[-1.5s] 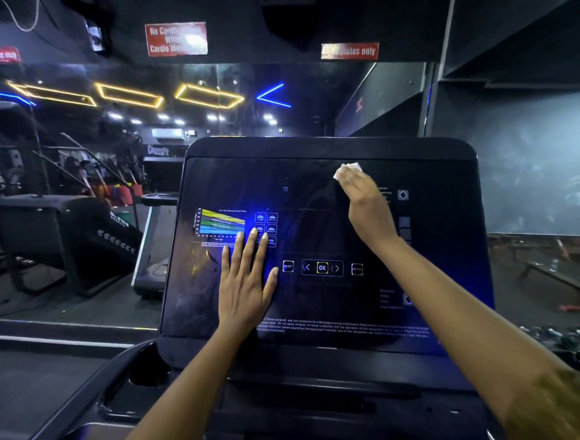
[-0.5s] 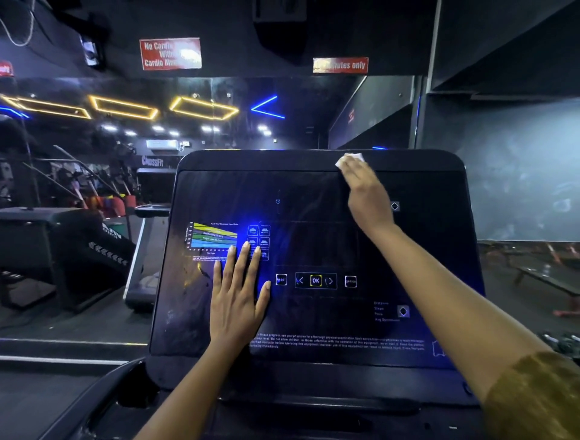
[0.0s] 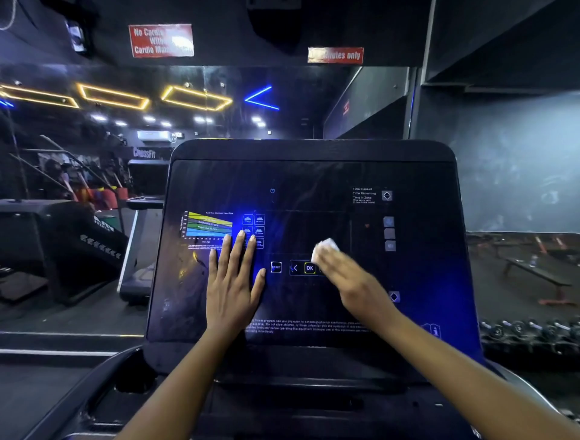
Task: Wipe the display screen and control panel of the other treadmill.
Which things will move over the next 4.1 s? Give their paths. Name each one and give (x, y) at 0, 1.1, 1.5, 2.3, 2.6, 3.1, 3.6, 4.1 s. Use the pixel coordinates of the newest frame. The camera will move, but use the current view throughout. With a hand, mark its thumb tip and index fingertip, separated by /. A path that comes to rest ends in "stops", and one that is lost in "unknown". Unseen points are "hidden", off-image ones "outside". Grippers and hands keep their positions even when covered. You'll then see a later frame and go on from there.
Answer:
white cleaning wipe: (324, 249) (311, 172) (307, 299) (313, 304) (287, 314) (327, 345) (261, 346) (300, 355)
left hand: (260, 267)/(249, 237) (259, 267)/(248, 236) (260, 267)/(248, 237) (268, 293)/(259, 261) (267, 291)/(259, 262) (267, 294)/(259, 262) (237, 313)/(233, 278) (244, 309)/(239, 276)
right hand: (345, 267)/(320, 247) (318, 193)/(306, 180) (316, 313)/(293, 305) (335, 317)/(308, 306) (295, 333)/(272, 319) (346, 366)/(317, 354) (267, 368)/(248, 362) (332, 375)/(296, 361)

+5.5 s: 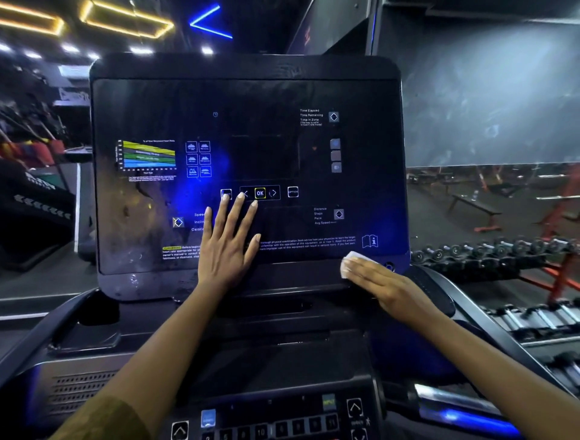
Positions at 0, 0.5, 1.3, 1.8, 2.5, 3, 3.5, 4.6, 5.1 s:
white cleaning wipe: (351, 263) (284, 247) (305, 212) (315, 142) (318, 119) (312, 156) (308, 126) (329, 62) (382, 56)
left hand: (255, 231)/(249, 200) (255, 231)/(249, 200) (255, 231)/(249, 201) (256, 204)/(245, 174) (256, 205)/(245, 175) (259, 194)/(249, 162) (274, 155)/(260, 125) (272, 157)/(261, 125) (291, 153)/(282, 121)
right hand: (377, 276)/(347, 263) (296, 264)/(280, 255) (319, 227)/(301, 212) (324, 164)/(311, 146) (326, 145)/(316, 125) (327, 169)/(308, 157) (324, 146)/(305, 127) (344, 90)/(324, 70) (388, 83)/(375, 61)

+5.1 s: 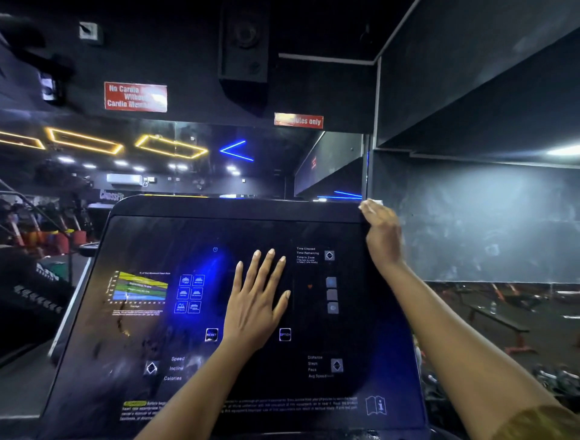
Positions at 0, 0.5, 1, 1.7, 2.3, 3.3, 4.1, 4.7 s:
white cleaning wipe: (372, 203) (318, 259) (360, 282) (393, 309) (347, 246) (342, 238) (334, 253) (341, 266)
left hand: (285, 289)/(278, 256) (286, 290)/(278, 257) (286, 290)/(278, 257) (285, 290)/(277, 258) (285, 291)/(277, 258) (285, 291)/(277, 258) (277, 334)/(271, 296) (277, 337)/(270, 299)
right hand: (379, 225)/(366, 206) (339, 269)/(314, 259) (383, 295)/(356, 279) (413, 333)/(390, 313) (360, 264)/(342, 252) (354, 252)/(337, 240) (344, 270)/(329, 255) (354, 282)/(338, 270)

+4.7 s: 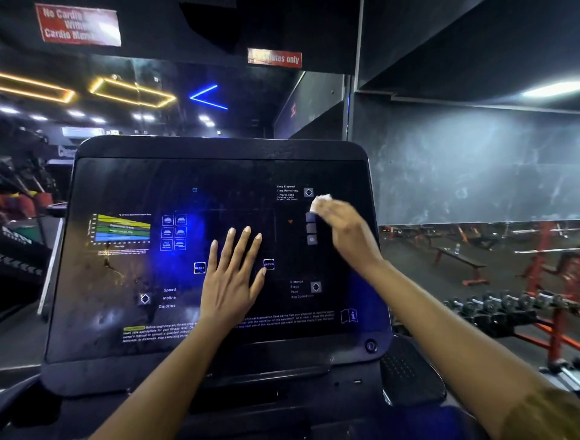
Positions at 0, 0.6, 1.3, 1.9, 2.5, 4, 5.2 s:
white cleaning wipe: (320, 201) (333, 272) (373, 317) (336, 290) (302, 265) (331, 337) (377, 337)
left hand: (261, 267)/(254, 235) (264, 274)/(257, 241) (268, 293)/(262, 258) (267, 293)/(263, 259) (268, 294)/(263, 259) (261, 321)/(261, 286) (261, 322)/(261, 286)
right hand: (332, 215)/(317, 205) (354, 287)/(330, 272) (389, 336)/(369, 315) (346, 305)/(331, 287) (312, 282)/(298, 265) (333, 355)/(323, 338) (385, 359)/(375, 335)

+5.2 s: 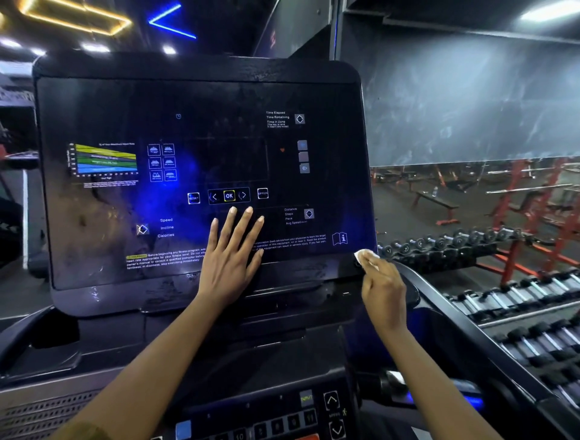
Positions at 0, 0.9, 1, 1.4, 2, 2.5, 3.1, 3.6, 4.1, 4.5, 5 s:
white cleaning wipe: (364, 256) (322, 265) (298, 273) (237, 286) (255, 288) (275, 261) (191, 296) (218, 295) (149, 268) (76, 160) (131, 251)
left hand: (259, 247)/(256, 215) (206, 281)/(209, 247) (206, 281)/(210, 247) (206, 282)/(210, 249) (205, 284)/(210, 250) (158, 290)/(164, 258) (157, 292)/(165, 259) (156, 294)/(163, 261) (111, 285)/(112, 249) (83, 234)/(65, 205) (81, 236)/(65, 207)
right hand: (371, 273)/(362, 254) (332, 285)/(321, 268) (305, 292)/(294, 274) (253, 299)/(238, 284) (266, 303)/(251, 288) (282, 277)/(270, 261) (199, 316)/(183, 299) (227, 311)/(213, 297) (163, 277)/(146, 267) (87, 172)/(84, 164) (145, 256)/(127, 250)

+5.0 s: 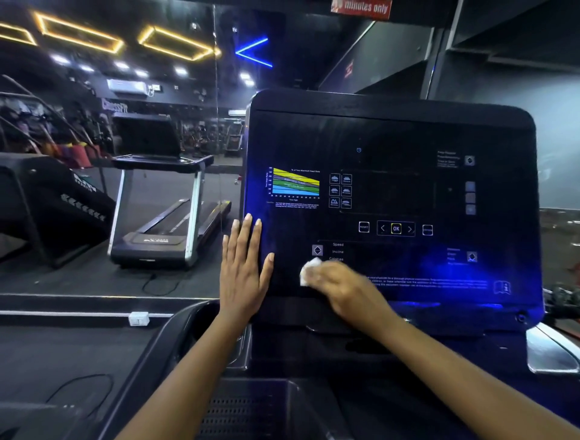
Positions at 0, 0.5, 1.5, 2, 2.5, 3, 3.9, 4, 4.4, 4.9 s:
white cleaning wipe: (310, 270) (342, 274) (362, 266) (266, 266) (261, 234) (329, 307) (314, 300) (291, 298) (313, 325) (426, 417)
left hand: (269, 250)/(253, 222) (268, 251)/(254, 221) (268, 251)/(252, 219) (251, 252)/(237, 224) (246, 253)/(238, 226) (247, 253)/(238, 227) (251, 254)/(237, 226) (254, 254)/(238, 225) (258, 311)/(238, 278) outside/(345, 404)
right hand: (323, 277)/(305, 269) (357, 286)/(334, 272) (377, 280)/(360, 267) (272, 283)/(263, 274) (269, 247)/(259, 238) (339, 320)/(322, 312) (323, 310)/(309, 300) (297, 310)/(283, 302) (337, 336)/(313, 318) (450, 438)/(424, 407)

